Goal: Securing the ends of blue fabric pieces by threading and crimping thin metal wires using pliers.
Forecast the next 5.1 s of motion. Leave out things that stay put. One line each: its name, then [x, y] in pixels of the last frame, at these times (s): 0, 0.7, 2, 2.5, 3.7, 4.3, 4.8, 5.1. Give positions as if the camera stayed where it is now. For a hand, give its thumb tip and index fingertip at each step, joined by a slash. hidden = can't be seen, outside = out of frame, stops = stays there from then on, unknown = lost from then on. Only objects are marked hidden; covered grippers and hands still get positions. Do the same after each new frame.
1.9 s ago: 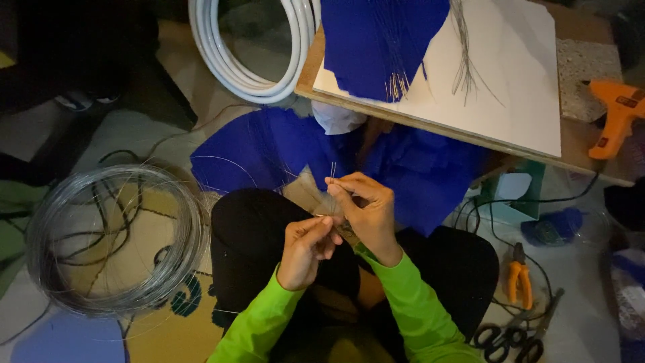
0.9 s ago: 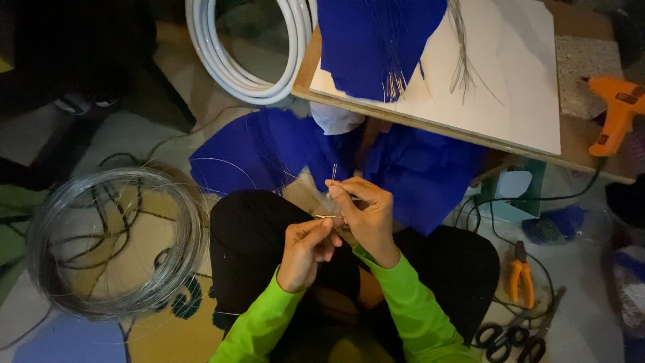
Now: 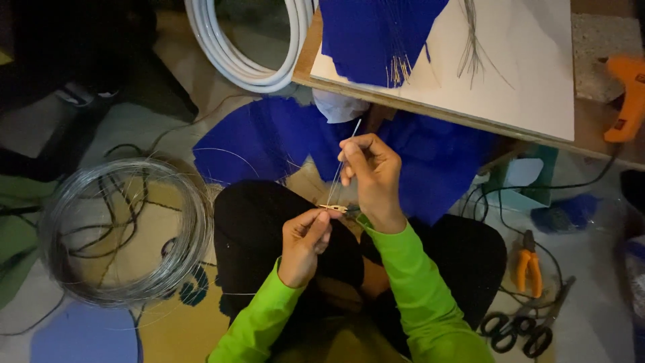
needle-nose pliers with blue-grey handles: [346, 211] [346, 211] [346, 211] [332, 203] [283, 249] [278, 229] [282, 231] [291, 255]
small bunch of thin metal wires: [340, 168] [264, 149] [272, 208] [250, 234] [239, 237] [249, 249] [249, 247] [244, 246]
left hand: [324, 212]/[339, 213] [262, 139]/[275, 136] [287, 213]/[293, 216] [267, 235]/[276, 240] [246, 231]/[255, 232] [257, 244]/[266, 243] [252, 243]/[261, 241] [246, 241]/[254, 240]
right hand: [348, 143]/[342, 146] [292, 197]/[284, 186] [300, 218]/[301, 218] [325, 221]/[328, 206] [304, 303]/[298, 292] [303, 287]/[301, 274] [298, 291]/[301, 279] [315, 303]/[313, 295]

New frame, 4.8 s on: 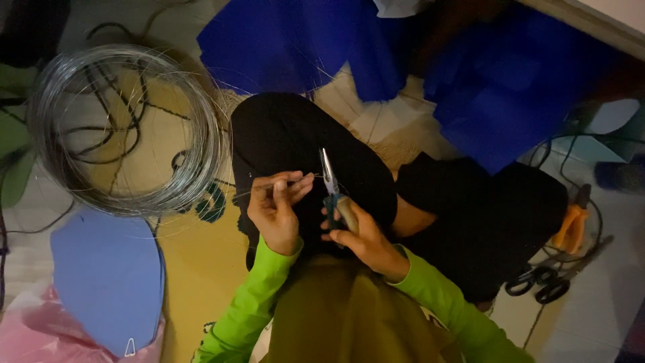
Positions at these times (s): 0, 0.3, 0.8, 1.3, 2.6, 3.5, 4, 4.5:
needle-nose pliers with blue-grey handles: [334, 194] [340, 221] [315, 193] [313, 200] [345, 211] [335, 184] stops
left hand: [274, 181]/[285, 179] [266, 177]/[276, 176] [276, 170]/[284, 169] [279, 168]/[287, 167] [283, 167]/[290, 166] [288, 178]/[296, 176] stops
right hand: [327, 239]/[331, 225] [346, 252]/[343, 243] [307, 232]/[324, 207] [319, 227]/[318, 209] [345, 246]/[347, 240] [335, 231]/[334, 218] [326, 228]/[328, 216] [327, 213]/[342, 196]

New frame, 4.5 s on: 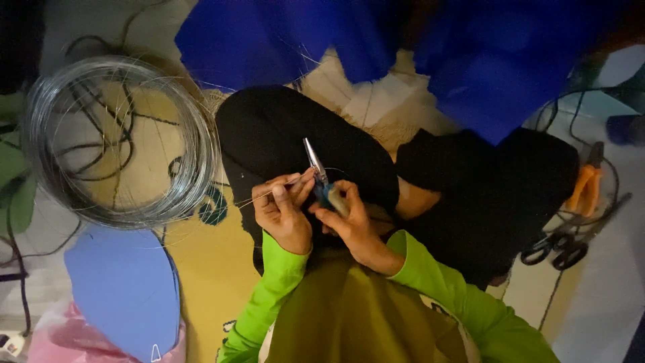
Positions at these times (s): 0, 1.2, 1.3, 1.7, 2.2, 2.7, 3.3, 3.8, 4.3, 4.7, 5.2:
needle-nose pliers with blue-grey handles: [322, 179] [335, 188] [336, 193] [344, 195] [371, 234] [380, 126] [376, 132] [378, 129] [380, 124] stops
small bunch of thin metal wires: [269, 192] [274, 183] [272, 182] [263, 175] [268, 194] [252, 160] [258, 103] [223, 161] stops
left hand: [272, 185]/[281, 183] [280, 177]/[290, 178] [281, 174]/[290, 179] [269, 172]/[278, 173] [295, 181]/[306, 184] [284, 165]/[294, 165] [301, 135]/[312, 136] [251, 172]/[266, 175] stops
right hand: [320, 211]/[333, 191] [324, 204]/[332, 217] [325, 202]/[341, 218] [342, 229]/[317, 205] [380, 262]/[346, 264] [386, 141]/[382, 119] [392, 138]/[390, 123] [303, 79]/[285, 79] [290, 85]/[285, 87] [278, 93]/[282, 97] [292, 122]/[286, 124]

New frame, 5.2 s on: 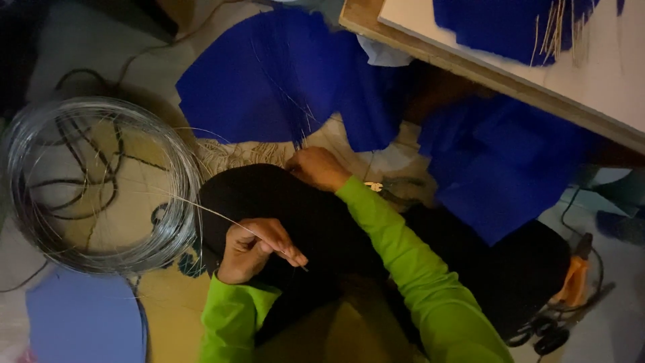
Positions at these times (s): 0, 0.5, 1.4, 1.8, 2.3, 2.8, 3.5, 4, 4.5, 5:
small bunch of thin metal wires: [238, 224] [241, 220] [239, 209] [253, 204] [244, 203] [246, 204] [246, 210] stops
left hand: [265, 243]/[280, 249] [268, 241]/[282, 246] [275, 237]/[287, 243] [286, 229]/[298, 233] [278, 229]/[290, 232] [276, 228]/[286, 232] [274, 230]/[286, 235] stops
right hand: [297, 172]/[290, 172] [291, 173]/[288, 173] [299, 186]/[301, 186] [312, 173]/[314, 168] [319, 130]/[321, 130] [334, 140]/[338, 136] [337, 142]/[334, 138] [327, 130]/[331, 132] [312, 132]/[312, 132] [334, 141]/[337, 138]

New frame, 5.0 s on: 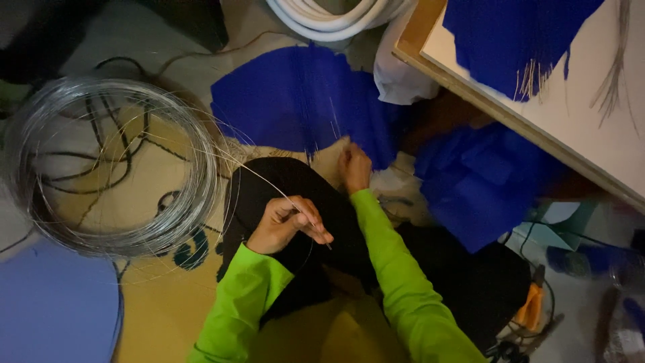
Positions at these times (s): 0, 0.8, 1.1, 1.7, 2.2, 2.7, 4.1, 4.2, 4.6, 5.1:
small bunch of thin metal wires: [281, 193] [284, 196] [288, 191] [353, 129] [335, 100] [330, 98] [355, 186] [354, 187] [413, 223] [430, 230]
left hand: [304, 216]/[312, 221] [308, 219]/[316, 224] [312, 221]/[321, 226] [321, 230]/[328, 230] [297, 216]/[306, 218] [297, 210]/[306, 213] [357, 204]/[371, 200] [350, 201]/[367, 200] [409, 239]/[417, 249] [429, 256]/[427, 263]
right hand: [343, 155]/[346, 153] [349, 146]/[351, 146] [328, 145]/[334, 144] [350, 149]/[351, 152] [339, 113]/[339, 116] [334, 109]/[338, 113] [356, 253]/[359, 257] [366, 266]/[366, 259] [436, 221]/[433, 211] [435, 236]/[434, 232]

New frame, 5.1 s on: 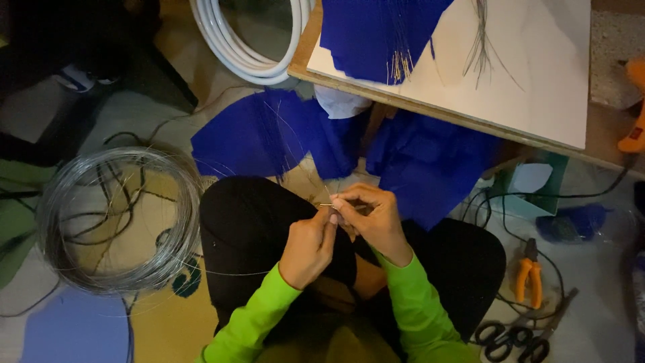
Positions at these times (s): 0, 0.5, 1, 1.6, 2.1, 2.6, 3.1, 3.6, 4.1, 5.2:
small bunch of thin metal wires: [329, 199] [342, 204] [348, 210] [347, 214] [346, 212] [346, 211] [347, 212] [354, 201] [364, 184] [360, 165]
left hand: [333, 220]/[336, 228] [341, 218]/[341, 230] [344, 231]/[349, 252] [344, 223]/[350, 242] [340, 220]/[346, 237] [342, 219]/[349, 238] [343, 222]/[350, 240] [340, 220]/[352, 238] [327, 223]/[332, 222] [324, 210]/[330, 219]
right hand: [332, 202]/[331, 199] [346, 199]/[340, 194] [356, 212]/[340, 204] [346, 205]/[345, 202] [347, 202]/[342, 197] [347, 202]/[341, 191] [349, 202]/[341, 190] [358, 192]/[355, 190] [389, 147]/[384, 142] [394, 123]/[389, 108]

